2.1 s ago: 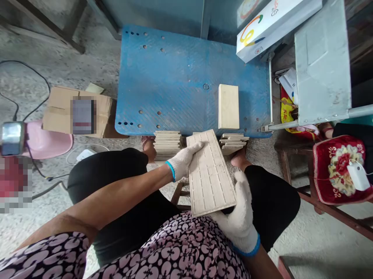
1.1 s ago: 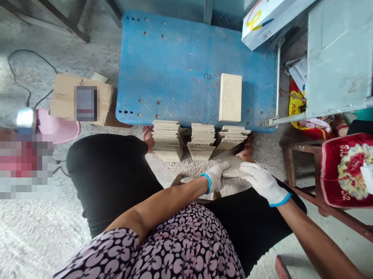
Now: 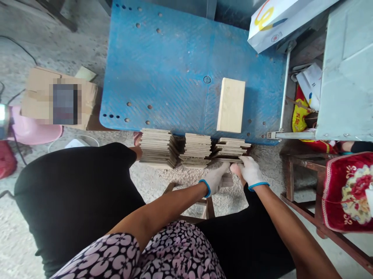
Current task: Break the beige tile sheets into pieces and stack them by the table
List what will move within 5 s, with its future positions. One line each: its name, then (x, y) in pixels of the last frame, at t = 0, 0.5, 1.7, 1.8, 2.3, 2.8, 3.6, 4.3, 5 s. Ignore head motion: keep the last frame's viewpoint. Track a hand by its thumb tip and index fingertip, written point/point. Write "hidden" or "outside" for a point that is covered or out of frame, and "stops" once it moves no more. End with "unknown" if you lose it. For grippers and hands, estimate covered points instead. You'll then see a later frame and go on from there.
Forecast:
small bunch of beige tiles: (231, 105) (231, 105) (231, 104) (232, 104) (229, 101) (217, 155) (209, 214) (209, 203) (232, 177)
left hand: (228, 162)/(230, 169) (225, 137)/(220, 129) (223, 122)/(220, 119) (225, 115)/(223, 117) (230, 114)/(228, 111) (216, 182)/(217, 167) (203, 236)/(200, 220) (206, 229)/(199, 209) (228, 185)/(223, 183)
right hand: (240, 164)/(238, 158) (241, 131)/(246, 126) (237, 122)/(240, 123) (237, 120)/(240, 120) (236, 117)/(236, 119) (220, 193)/(234, 171) (209, 223)/(209, 195) (208, 201)/(205, 197) (254, 170)/(257, 162)

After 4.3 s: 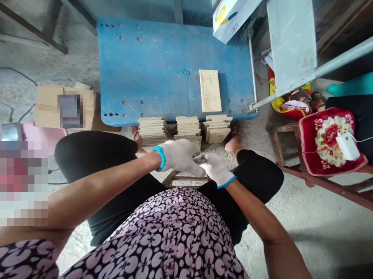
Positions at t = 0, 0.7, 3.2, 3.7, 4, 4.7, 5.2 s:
small bunch of beige tiles: (199, 160) (220, 144) hidden hidden hidden hidden hidden
small bunch of beige tiles: (210, 91) (210, 91) (209, 89) (208, 89) (208, 87) (199, 123) (195, 160)
left hand: (198, 173)/(192, 165) (217, 152)/(214, 153) (204, 107)/(206, 104) (204, 95)/(203, 101) (207, 90)/(207, 93) (193, 131)/(188, 132) (185, 177)/(183, 169)
right hand: (201, 163)/(199, 162) (234, 133)/(237, 127) (218, 105)/(219, 109) (213, 95)/(213, 101) (213, 89)/(212, 98) (206, 125)/(197, 108) (199, 164)/(200, 164)

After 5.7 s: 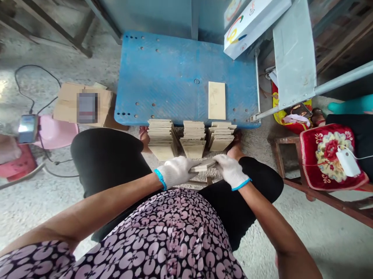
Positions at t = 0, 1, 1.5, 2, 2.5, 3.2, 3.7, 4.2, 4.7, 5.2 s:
small bunch of beige tiles: (202, 165) (223, 148) (223, 137) hidden hidden hidden hidden hidden hidden hidden
beige rectangular tile: (217, 101) (217, 101) (217, 101) (217, 101) (215, 100) (215, 100) (218, 90) (235, 90) (228, 133) (182, 148)
left hand: (197, 173)/(201, 166) (219, 151)/(217, 152) (232, 150)/(228, 147) (209, 114)/(210, 115) (209, 115)/(208, 115) (211, 111)/(210, 114) (218, 90)/(217, 98) (239, 108)/(235, 115) (209, 151)/(213, 135) (148, 123)/(182, 125)
right hand: (218, 165)/(212, 161) (240, 124)/(239, 123) (243, 124)/(243, 123) (241, 124)/(240, 123) (233, 115)/(231, 116) (221, 112)/(222, 116) (228, 87)/(225, 90) (246, 104)/(246, 98) (243, 161)/(244, 152) (207, 184)/(195, 173)

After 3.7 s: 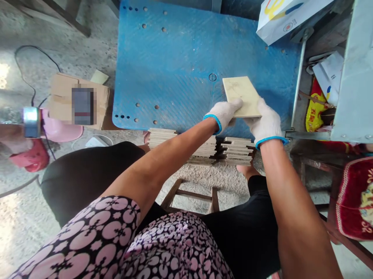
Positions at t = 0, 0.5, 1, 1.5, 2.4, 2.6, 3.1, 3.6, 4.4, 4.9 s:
beige rectangular tile: (242, 97) (282, 131) (254, 204) (175, 235) (185, 205) (195, 206) (195, 190) (201, 176) (243, 100) (236, 102)
left hand: (243, 100)/(240, 110) (287, 168)/(272, 165) (226, 278)/(233, 205) (128, 190)/(188, 166) unknown
right hand: (259, 97)/(253, 99) (304, 166)/(299, 141) (273, 244)/(275, 219) (214, 260)/(199, 257) (206, 231)/(204, 209) (219, 226)/(215, 208) (206, 195)/(225, 173) (192, 179)/(210, 154) (229, 109)/(256, 101) (224, 111)/(248, 104)

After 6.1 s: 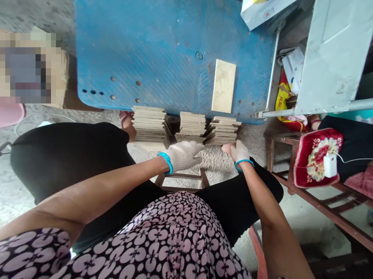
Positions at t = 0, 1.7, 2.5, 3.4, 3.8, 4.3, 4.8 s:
beige tile with dark stains: hidden (215, 154) (205, 134) (225, 88) (223, 85) stops
left hand: (201, 159)/(203, 148) (210, 149)/(211, 144) (205, 131)/(203, 134) (217, 97)/(220, 90) unknown
right hand: (232, 147)/(233, 146) (240, 150)/(245, 152) (220, 132)/(219, 131) (231, 93)/(229, 96) (230, 90)/(228, 93) (231, 90)/(228, 94) (228, 92)/(229, 93)

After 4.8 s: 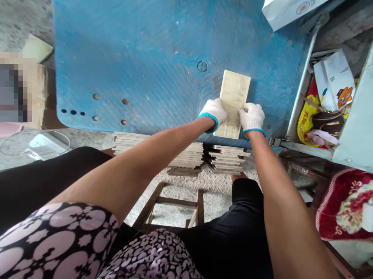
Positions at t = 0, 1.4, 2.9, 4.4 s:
beige tile with dark stains: hidden hidden (224, 171) (211, 187)
left hand: (225, 117)/(222, 108) (194, 224)/(196, 217) (219, 185)/(216, 175) (207, 172)/(208, 167)
right hand: (239, 111)/(240, 111) outside/(228, 260) (228, 171)/(232, 164) (197, 201)/(236, 176)

